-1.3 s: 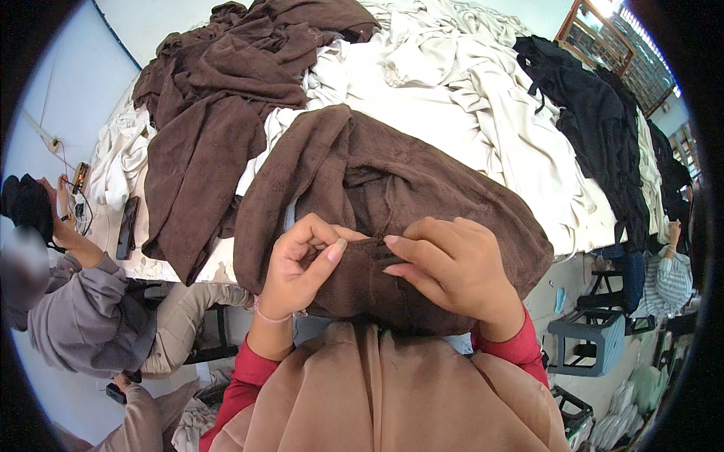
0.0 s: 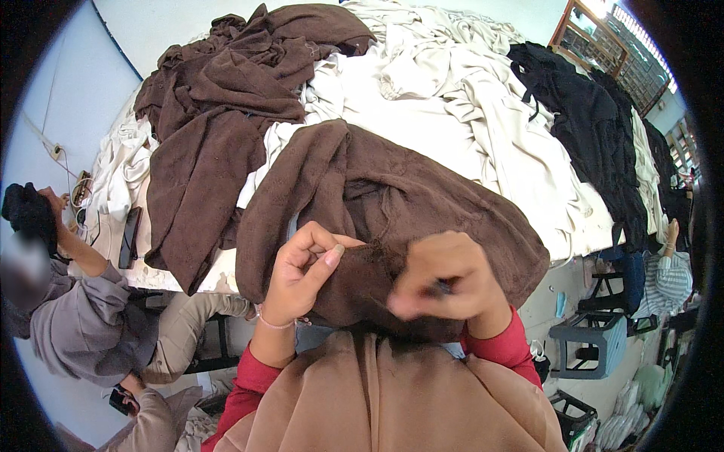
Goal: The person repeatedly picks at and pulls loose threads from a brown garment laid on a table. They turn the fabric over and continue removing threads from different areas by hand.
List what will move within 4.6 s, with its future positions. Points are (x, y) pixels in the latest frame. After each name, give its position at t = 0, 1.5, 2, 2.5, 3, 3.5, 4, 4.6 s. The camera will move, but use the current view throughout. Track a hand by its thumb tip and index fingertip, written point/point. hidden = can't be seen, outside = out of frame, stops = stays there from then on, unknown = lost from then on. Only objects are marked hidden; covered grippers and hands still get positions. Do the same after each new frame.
thread snips with blue handle: (436, 289) (387, 257) (381, 256) (433, 230) (447, 211) (446, 226) (452, 228) (416, 316)
left hand: (335, 252)/(331, 255) (340, 258)/(334, 262) (339, 257)/(333, 262) (332, 243)/(330, 251) (334, 241)/(323, 229) (340, 278)/(309, 279) (194, 245)/(197, 254) (334, 221)/(312, 222)
right hand: (397, 319)/(395, 306) (384, 267)/(400, 250) (382, 269)/(396, 252) (401, 239)/(394, 229) (423, 213)/(416, 200) (424, 227)/(422, 212) (432, 228)/(429, 216) (421, 316)/(404, 309)

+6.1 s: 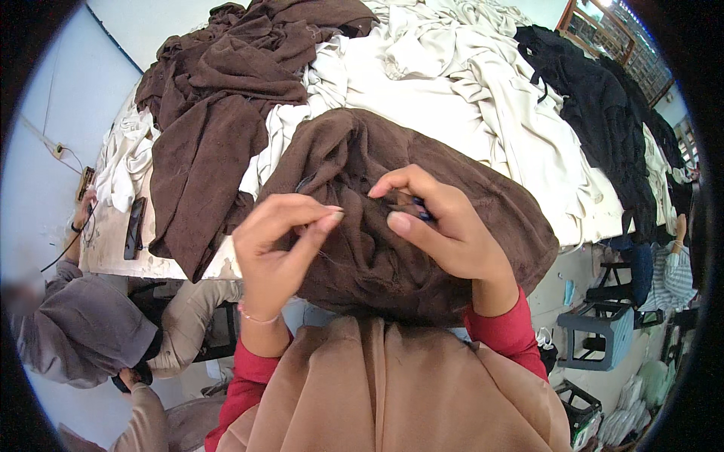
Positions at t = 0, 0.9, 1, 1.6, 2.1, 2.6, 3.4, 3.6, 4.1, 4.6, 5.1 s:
brown garment: (390, 226) (390, 226) (390, 226) (397, 221) (401, 222) (403, 224) (408, 224) (411, 225) (421, 224) (418, 225) (426, 224)
thread snips with blue handle: (409, 206) (437, 199) (450, 206) (403, 186) (488, 215) (455, 219) (452, 266) (459, 269) (484, 254) (535, 252) (466, 251)
left hand: (331, 220)/(328, 213) (205, 243)/(208, 230) (186, 267)/(174, 243) (332, 212)/(317, 204) (304, 244)/(301, 228) (331, 235)/(328, 224) (360, 250)/(358, 219) (356, 240)/(360, 235) (348, 241)/(353, 238) (353, 244)/(355, 242) (356, 150)/(340, 152)
right hand: (392, 216)/(375, 189) (411, 213)/(417, 185) (425, 217)/(429, 193) (406, 187)/(402, 168) (475, 218)/(478, 194) (451, 216)/(443, 202) (447, 250)/(441, 234) (452, 249)/(446, 236) (458, 238)/(458, 218) (496, 241)/(498, 237) (453, 247)/(445, 227)

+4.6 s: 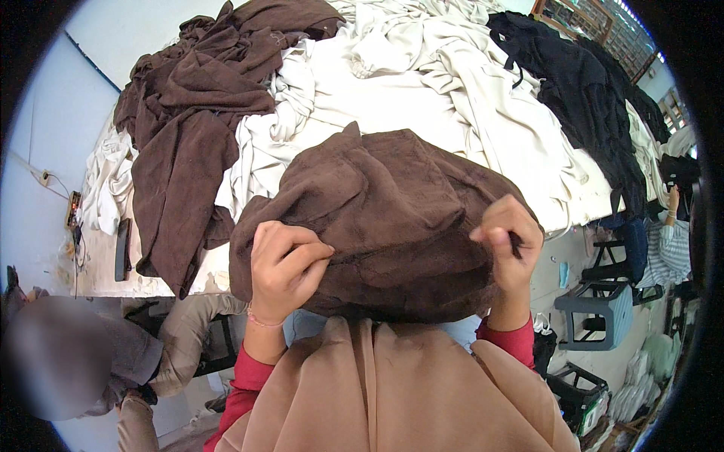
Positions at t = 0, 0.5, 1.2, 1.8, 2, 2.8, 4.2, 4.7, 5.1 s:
brown garment: (385, 226) (396, 223) (378, 240) (371, 245) (382, 237) (380, 240) (374, 245) (382, 243) (350, 215)
thread snips with blue handle: (515, 243) (445, 247) (425, 233) (375, 221) (417, 218) (391, 220) (385, 224) (390, 217) (510, 209)
left hand: (326, 250)/(326, 248) (324, 154)/(309, 158) (343, 212)/(319, 221) (338, 211)/(311, 221) (338, 208)/(312, 219) (333, 205)/(307, 214) (358, 197)/(332, 204) (357, 194)/(331, 205) (237, 120)/(221, 125)
right hand: (472, 235)/(475, 231) (431, 244)/(420, 224) (379, 227)/(386, 215) (375, 235)/(395, 219) (389, 228)/(398, 205) (389, 234)/(409, 211) (381, 236)/(380, 209) (390, 231)/(393, 208) (475, 197)/(490, 178)

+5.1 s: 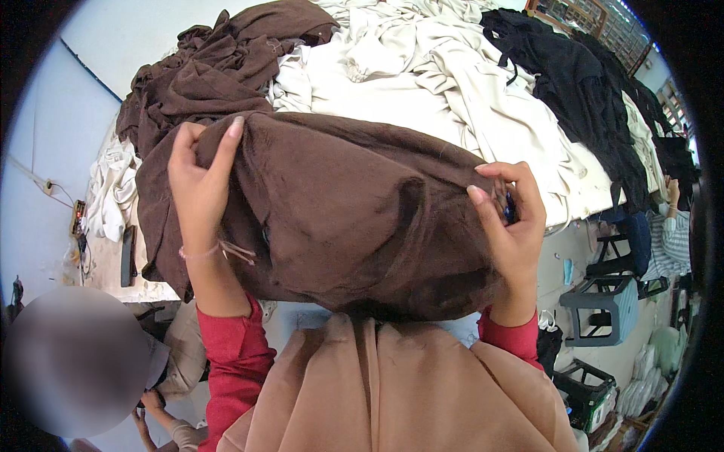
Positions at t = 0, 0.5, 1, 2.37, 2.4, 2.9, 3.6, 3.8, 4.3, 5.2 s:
brown garment: (345, 215) (380, 225) (309, 239) (341, 193) (341, 194) (336, 209) (323, 204) (322, 201) (317, 201) (327, 202)
thread snips with blue handle: (505, 203) (500, 199) (457, 230) (549, 202) (556, 200) (469, 225) (418, 220) (430, 216) (373, 231) (481, 218)
left hand: (236, 127)/(221, 132) (389, 254)/(370, 188) (145, 224)/(158, 200) (383, 245)/(375, 219) (377, 244)/(368, 223) (329, 266)/(332, 263) (374, 259)/(367, 239) (367, 254)/(380, 218) (373, 254)/(379, 195) (387, 243)/(378, 245)
right hand: (469, 194)/(483, 174) (491, 196)/(492, 185) (417, 254)/(416, 220) (521, 188)/(520, 191) (538, 180)/(535, 187) (452, 217)/(444, 201) (387, 230)/(390, 215) (402, 222)/(405, 205) (383, 234)/(394, 233) (446, 217)/(452, 211)

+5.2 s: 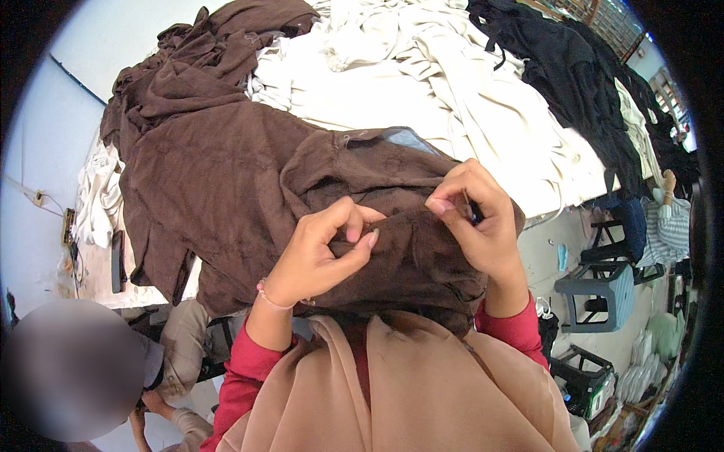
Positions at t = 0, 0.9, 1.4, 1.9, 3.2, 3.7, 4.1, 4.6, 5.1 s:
thread snips with blue handle: (468, 208) (413, 232) (424, 227) (461, 260) (463, 229) (457, 237) (422, 234) (440, 229) (447, 266)
left hand: (370, 238)/(360, 239) (359, 224)/(353, 197) (359, 219)/(351, 193) (364, 221)/(357, 197) (359, 220)/(350, 197) (360, 223)/(352, 197) (357, 220)/(351, 196) (365, 226)/(358, 196) (362, 281)/(371, 275)
right hand: (431, 208)/(437, 201) (417, 246)/(418, 226) (423, 246)/(428, 226) (415, 268)/(415, 262) (422, 241)/(431, 217) (433, 248)/(432, 238) (419, 240)/(429, 225) (419, 234)/(411, 206) (418, 254)/(422, 244)

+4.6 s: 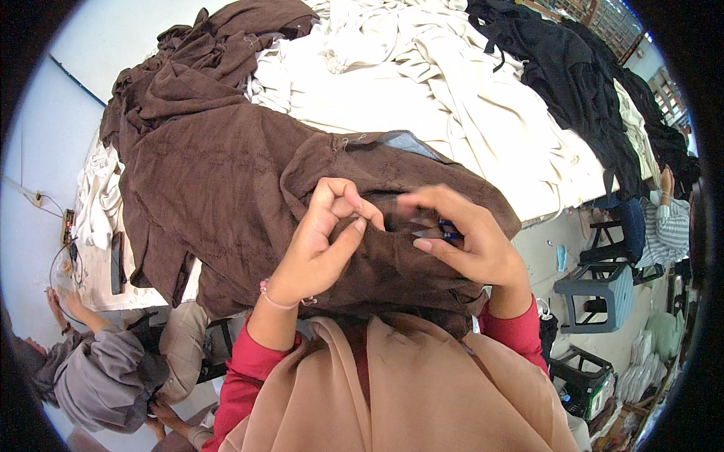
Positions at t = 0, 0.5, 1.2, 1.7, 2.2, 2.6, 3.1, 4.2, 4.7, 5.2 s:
brown garment: (301, 201) (306, 204) (308, 210) (309, 209) (308, 209) (308, 209) (308, 209) (309, 209) stops
thread snips with blue handle: (439, 232) (446, 268) (483, 260) (415, 265) (412, 272) (409, 271) (414, 272) (471, 272) (460, 268) (448, 288)
left hand: (364, 228)/(358, 199) (362, 283)/(370, 277) (362, 288)/(370, 288) (365, 284)/(370, 288) (365, 283)/(367, 287) (365, 286)/(368, 288) (366, 288)/(368, 288) (361, 289)/(366, 289) (359, 294)/(362, 290) (313, 260)/(307, 253)
right hand: (419, 236)/(411, 209) (417, 256)/(422, 247) (434, 285)/(445, 277) (415, 274)/(432, 260) (409, 276)/(433, 264) (410, 277)/(433, 265) (416, 278)/(441, 269) (428, 307)/(418, 256) (440, 264)/(428, 248) (440, 284)/(428, 275)

